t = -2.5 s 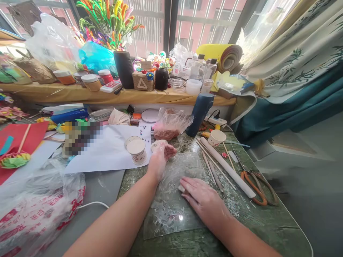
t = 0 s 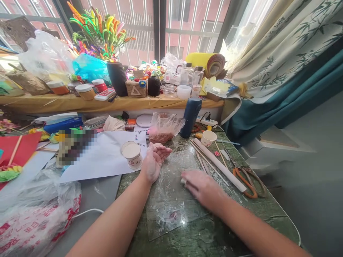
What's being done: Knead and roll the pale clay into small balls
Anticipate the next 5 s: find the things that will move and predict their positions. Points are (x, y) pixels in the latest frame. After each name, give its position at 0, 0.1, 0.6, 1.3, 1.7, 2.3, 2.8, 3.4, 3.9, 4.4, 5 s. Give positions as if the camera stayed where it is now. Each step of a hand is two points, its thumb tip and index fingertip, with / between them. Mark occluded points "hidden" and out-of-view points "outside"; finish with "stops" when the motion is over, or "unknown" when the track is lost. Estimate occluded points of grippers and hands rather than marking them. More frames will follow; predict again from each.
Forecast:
small pale clay lump: (184, 181) (188, 168) (193, 158) (170, 149) (160, 154) (199, 165) (166, 153) (176, 162) (175, 166) (178, 165) (191, 167)
left hand: (151, 142)/(163, 149) (151, 142)/(163, 149) (155, 143)/(166, 150) (158, 142)/(167, 146) (161, 142)/(162, 146) (169, 154)/(172, 146) (172, 150)/(167, 146) (178, 156)/(179, 149) (182, 161)/(187, 165) (182, 158)/(184, 158) (170, 152)/(172, 151)
right hand: (185, 185)/(178, 178) (188, 179)/(181, 172) (201, 144)/(196, 153) (178, 158)/(181, 145) (181, 153)/(178, 151) (205, 143)/(200, 160) (182, 154)/(181, 146) (182, 153)/(170, 168) (178, 162)/(172, 178) (181, 156)/(171, 168) (187, 148)/(188, 166)

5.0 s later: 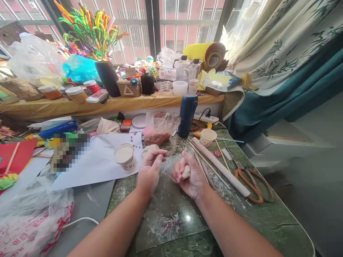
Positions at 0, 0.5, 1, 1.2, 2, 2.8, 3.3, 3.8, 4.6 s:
small pale clay lump: (186, 172) (181, 148) (184, 165) (185, 172) (173, 151) (179, 169) (171, 161) (164, 155) (199, 167)
left hand: (163, 155)/(167, 154) (155, 152)/(157, 149) (170, 167)/(170, 175) (183, 185)/(190, 168) (152, 148)/(164, 145) (177, 171)/(176, 151) (159, 151)/(163, 150) (161, 151)/(165, 145) (160, 152)/(165, 152)
right hand: (182, 151)/(184, 171) (186, 157)/(182, 147) (174, 156)/(160, 163) (189, 153)/(178, 153) (191, 154)/(183, 144) (183, 154)/(177, 161) unknown

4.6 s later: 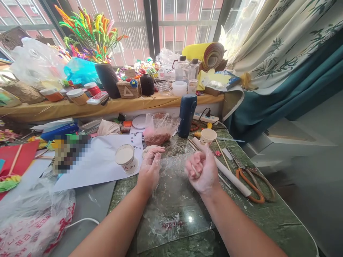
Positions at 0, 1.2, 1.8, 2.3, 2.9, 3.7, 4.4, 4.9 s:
small pale clay lump: (199, 167) (211, 150) (187, 155) (178, 158) (171, 163) (173, 162) (175, 161) (170, 167)
left hand: (160, 153)/(165, 153) (156, 151)/(163, 145) (159, 150)/(166, 151) (151, 148)/(170, 145) (156, 153)/(166, 141) (157, 151)/(160, 145) (176, 172)/(173, 150) (176, 175)/(176, 162)
right hand: (209, 144)/(203, 161) (216, 142)/(214, 141) (187, 159)/(184, 147) (182, 152)/(179, 152) (173, 162)/(171, 161) (166, 171)/(162, 169) (185, 148)/(172, 152) (174, 163)/(166, 170)

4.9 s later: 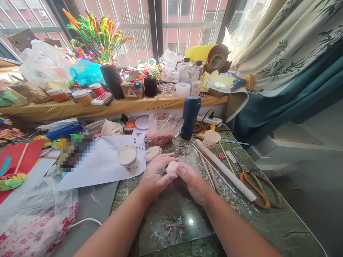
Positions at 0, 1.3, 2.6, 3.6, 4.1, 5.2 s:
small pale clay lump: (173, 168) (176, 186) (174, 176) (177, 174) (182, 173) (177, 178)
left hand: (180, 177)/(179, 164) (187, 207)/(193, 179) (164, 161)/(177, 158) (185, 191)/(180, 163) (189, 185)/(190, 179) (180, 183)/(187, 165)
right hand: (177, 165)/(169, 172) (169, 184)/(168, 194) (176, 168)/(176, 184) (185, 162)/(169, 173) (183, 162)/(173, 164) (170, 175)/(165, 176)

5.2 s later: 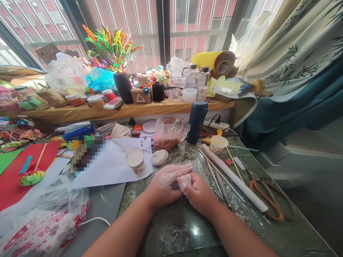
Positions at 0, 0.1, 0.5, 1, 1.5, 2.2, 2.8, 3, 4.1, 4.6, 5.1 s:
small pale clay lump: (184, 181) (184, 179) (177, 174) (181, 181) (178, 173) (179, 176) (179, 168) (169, 162) (176, 169) (183, 181) (193, 175)
left hand: (187, 187)/(195, 170) (186, 185)/(194, 169) (184, 181)/(180, 167) (191, 194)/(189, 173) (186, 182)/(184, 161) (185, 183)/(187, 164) (183, 174)/(183, 162) (164, 157)/(169, 152) (182, 173)/(180, 164) (187, 189)/(192, 175) (185, 180)/(183, 164)
right hand: (177, 179)/(172, 179) (179, 175)/(174, 180) (180, 174)/(170, 174) (183, 179)/(173, 183) (181, 168)/(173, 170) (184, 170)/(174, 171) (189, 160)/(179, 164) (193, 158)/(178, 163) (188, 164)/(179, 164) (177, 175)/(173, 174) (191, 165)/(190, 166)

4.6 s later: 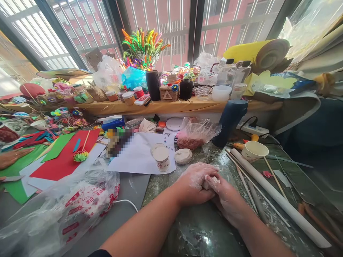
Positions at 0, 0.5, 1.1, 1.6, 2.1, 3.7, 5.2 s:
small pale clay lump: (211, 182) (223, 178) (217, 184) (227, 188) (198, 168) (262, 166) hidden
left hand: (215, 191)/(221, 178) (214, 182)/(212, 165) (226, 199)/(225, 179) (204, 167)/(208, 163) (206, 168)/(204, 158) (194, 150)/(202, 157) (191, 152)/(201, 153)
right hand: (206, 175)/(199, 173) (221, 168)/(219, 168) (219, 167)/(212, 171) (223, 164)/(226, 181) (231, 162)/(217, 159) (240, 162)/(225, 165) (196, 175)/(189, 158)

